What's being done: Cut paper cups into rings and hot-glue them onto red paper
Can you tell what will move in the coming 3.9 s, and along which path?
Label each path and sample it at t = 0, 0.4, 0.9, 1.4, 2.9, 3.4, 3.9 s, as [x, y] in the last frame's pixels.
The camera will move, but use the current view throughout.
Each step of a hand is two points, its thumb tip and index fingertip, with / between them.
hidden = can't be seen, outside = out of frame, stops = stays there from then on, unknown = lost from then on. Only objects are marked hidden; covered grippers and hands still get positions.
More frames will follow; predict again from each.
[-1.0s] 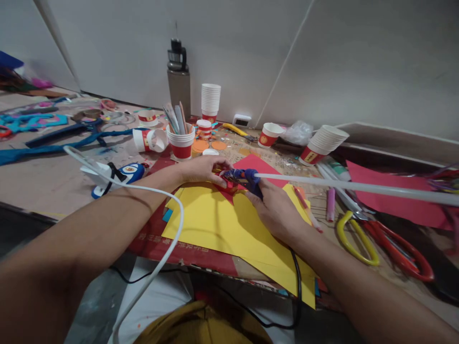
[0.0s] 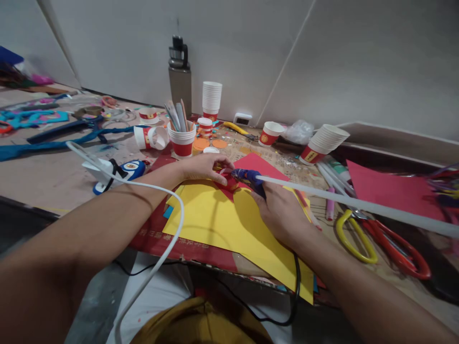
blue hot glue gun: [250, 179] [258, 178] [275, 167] [286, 162] [301, 155] [303, 153] [304, 152]
cut red paper piece: [253, 164] [253, 164] [253, 164] [253, 164] [253, 176] hidden hidden
red paper cup ring: [228, 178] [229, 179] [238, 184] stops
left hand: [226, 184]/[232, 170] [227, 183]/[232, 170] [221, 192]/[237, 162] [231, 193]/[238, 158] [244, 165]/[235, 157] unknown
right hand: [254, 190]/[252, 186] [259, 191]/[258, 188] [266, 183]/[267, 181] [277, 177]/[276, 174] [289, 170]/[288, 171] stops

